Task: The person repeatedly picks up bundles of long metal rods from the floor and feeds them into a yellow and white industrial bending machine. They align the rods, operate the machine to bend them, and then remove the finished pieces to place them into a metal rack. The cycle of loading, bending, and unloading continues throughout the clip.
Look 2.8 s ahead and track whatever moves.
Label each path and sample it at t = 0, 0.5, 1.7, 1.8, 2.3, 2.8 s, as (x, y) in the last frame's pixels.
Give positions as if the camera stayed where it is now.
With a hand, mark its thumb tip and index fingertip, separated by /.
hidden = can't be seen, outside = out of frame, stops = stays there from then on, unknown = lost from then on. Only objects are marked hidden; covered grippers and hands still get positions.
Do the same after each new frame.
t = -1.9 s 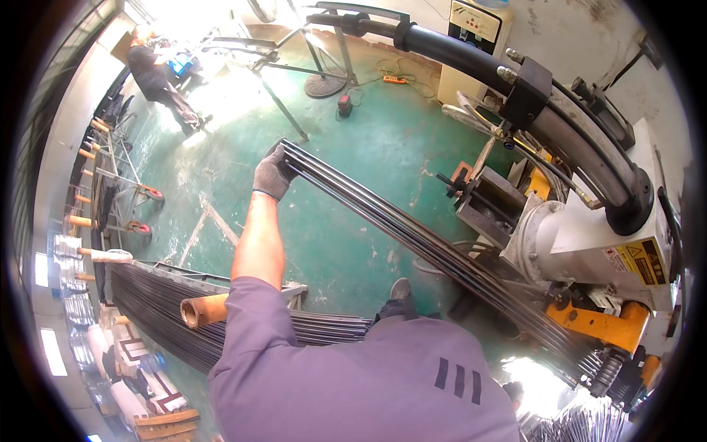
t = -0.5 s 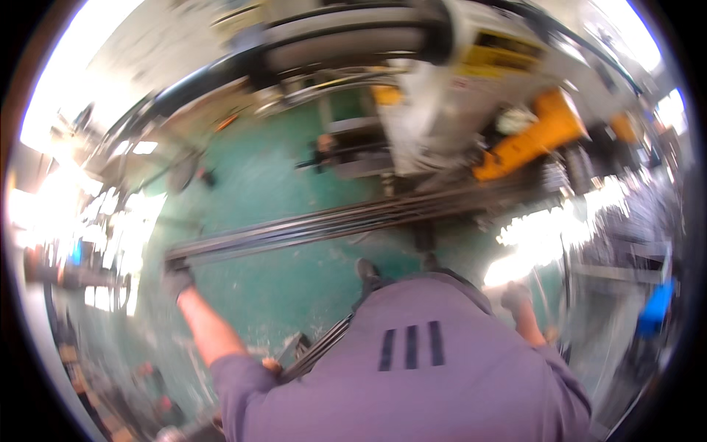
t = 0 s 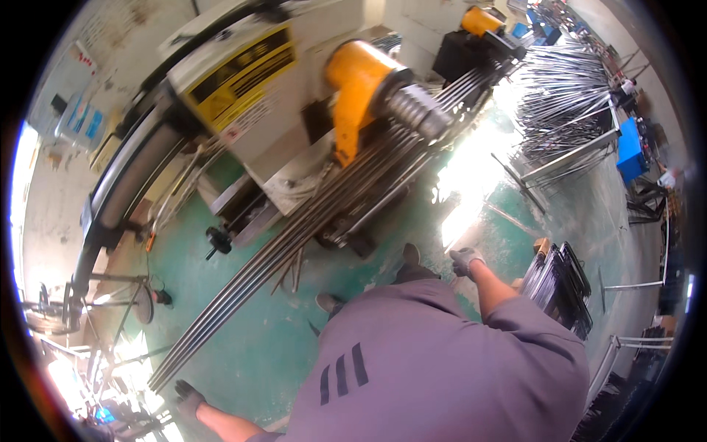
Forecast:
bundle of long metal rods: (337, 193) (337, 193) (337, 193) (337, 193) (392, 115) (357, 127)
left hand: (177, 397)/(173, 387) (324, 311)/(330, 305) (399, 216)/(392, 219) (376, 239)/(373, 239) (288, 281)/(290, 276) (234, 285)/(222, 285)
right hand: (450, 252)/(451, 257) (461, 220)/(462, 226) (459, 179)/(459, 180) (454, 172)/(453, 174) (456, 66)/(447, 68) (448, 64)/(444, 65)

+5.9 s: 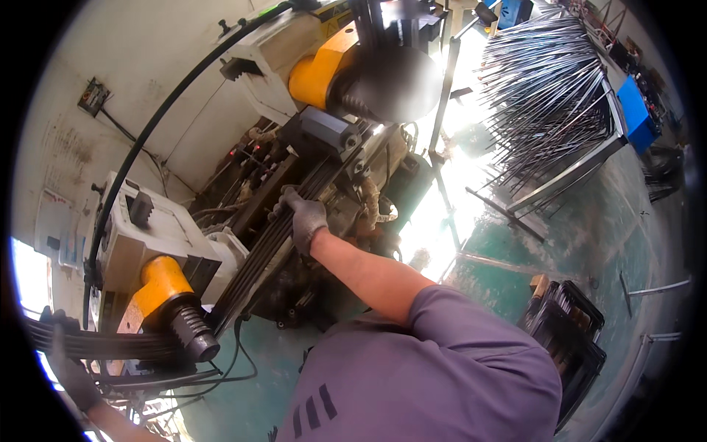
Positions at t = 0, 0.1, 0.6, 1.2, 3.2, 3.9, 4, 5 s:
bundle of long metal rods: (268, 240) (270, 250) (253, 261) (253, 262) (599, 106) hidden hidden hidden
left hand: (52, 325)/(46, 306) (62, 334)/(58, 316) (66, 337)/(64, 322) (70, 341)/(66, 326) (515, 247)/(505, 246) (479, 347)/(470, 345) (466, 371)/(459, 369) outside
right hand: (287, 190)/(283, 193) (290, 193)/(288, 194) (296, 191)/(293, 194) (293, 195)/(292, 196) (603, 118)/(607, 125) (510, 240)/(509, 237) (496, 239)/(495, 234) (335, 437)/(318, 432)

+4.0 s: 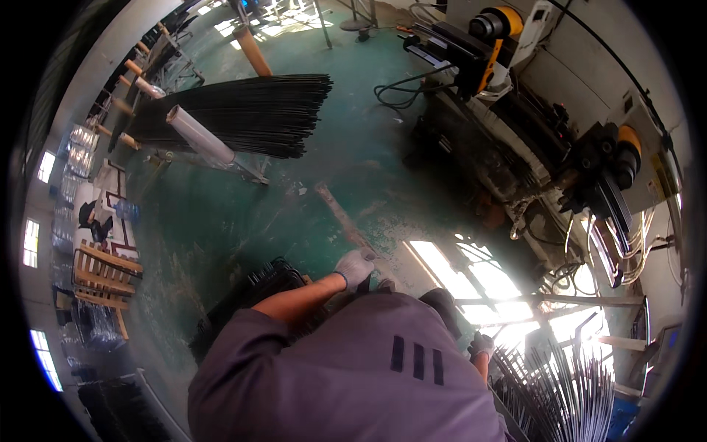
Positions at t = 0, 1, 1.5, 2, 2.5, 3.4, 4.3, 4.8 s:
bundle of long metal rods: hidden hidden hidden (240, 128) (234, 121) (287, 146) (440, 79) (478, 75)
left hand: (371, 263)/(373, 257) (277, 199)/(279, 199) (236, 194)/(237, 195) (258, 159)/(259, 161) (265, 155)/(267, 156) (251, 121)/(250, 122) (343, 3)/(352, 2) (393, 12)/(400, 15)
right hand: (476, 334)/(478, 335) (312, 133)/(319, 119) (298, 142)/(305, 132) (289, 137)/(301, 134) (280, 126)/(293, 128) (400, 184)/(407, 191) (538, 191)/(533, 187) (555, 141)/(546, 146)

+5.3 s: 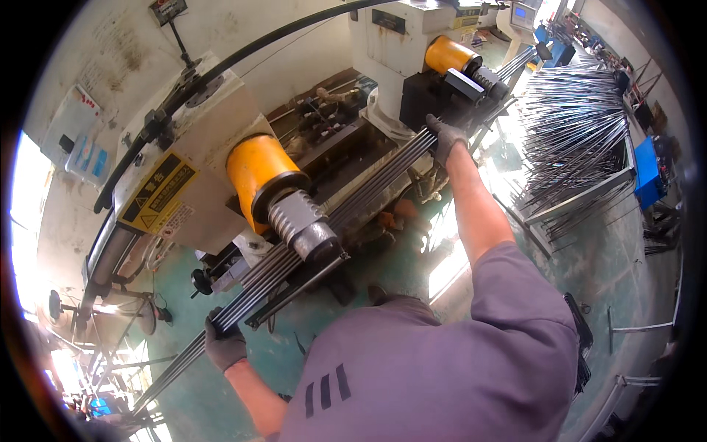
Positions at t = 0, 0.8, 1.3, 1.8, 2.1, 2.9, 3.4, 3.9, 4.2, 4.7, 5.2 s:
bundle of long metal rods: (362, 194) (351, 203) (303, 251) (300, 261) (268, 276) (247, 308) (236, 316) (311, 273) (373, 217) stops
left hand: (203, 323)/(207, 313) (202, 315)/(206, 303) (212, 311)/(215, 300) (224, 313)/(229, 304) (196, 342)/(198, 329) (145, 392)/(146, 389) (148, 388)/(145, 384) (143, 394)/(142, 387) (177, 392)/(180, 384) (288, 338)/(292, 331) (299, 306)/(298, 305)
right hand: (431, 116)/(431, 124) (391, 155)/(390, 158) (449, 113)/(441, 115) (413, 165)/(409, 141) (429, 158)/(423, 132) (425, 280)/(425, 268) (439, 277)/(438, 268) (456, 296)/(451, 294) (438, 294)/(443, 288) (443, 258)/(445, 265) (458, 262)/(457, 261)

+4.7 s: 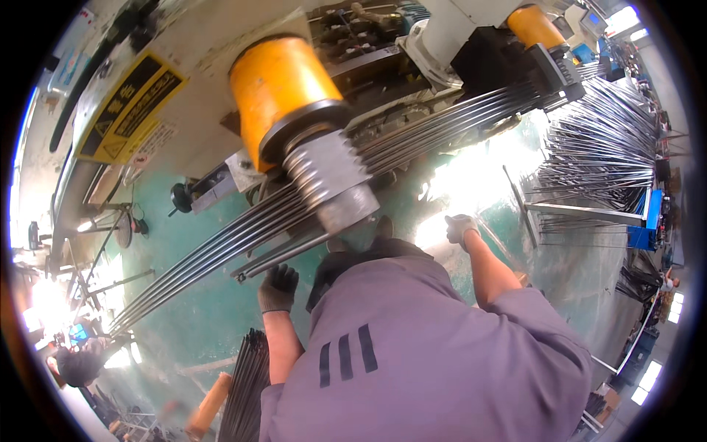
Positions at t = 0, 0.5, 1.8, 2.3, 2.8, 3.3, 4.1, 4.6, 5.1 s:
bundle of long metal rods: (387, 152) (387, 152) (396, 110) (383, 101) (385, 103) (401, 113) (408, 117) (411, 117) (401, 120)
left hand: (270, 272)/(274, 264) (287, 240)/(286, 238) (231, 274)/(229, 266) (136, 304)/(129, 291) unknown
right hand: (446, 216)/(446, 224) (460, 223)/(458, 222) (496, 73)/(476, 65) (482, 65)/(477, 67) (479, 66)/(474, 66) (480, 65)/(477, 67) (483, 67)/(477, 65) (484, 68)/(477, 65) (478, 71)/(471, 68)

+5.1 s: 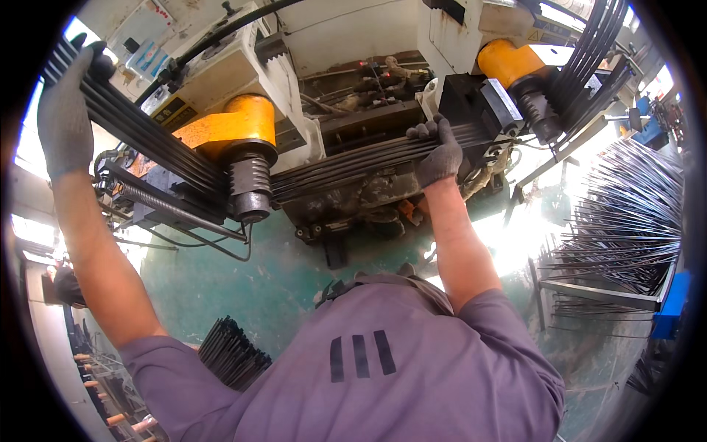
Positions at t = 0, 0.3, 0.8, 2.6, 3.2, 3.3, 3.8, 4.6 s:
bundle of long metal rods: (356, 161) (362, 167) (371, 166) (592, 332) (648, 285) (658, 287) hidden hidden
left hand: (88, 54)/(101, 44) (104, 95)/(114, 78) (104, 98)/(111, 84) (460, 285)/(465, 280) (555, 287)/(549, 281) (555, 294)/(548, 289) (524, 337)/(515, 332) (391, 406)/(391, 403)
right hand: (445, 122)/(437, 119) (443, 130)/(436, 128) (438, 130)/(433, 129) (633, 307)/(629, 307) (646, 293)/(645, 296) (655, 296)/(656, 302) (545, 310)/(549, 302) (463, 298)/(465, 296)

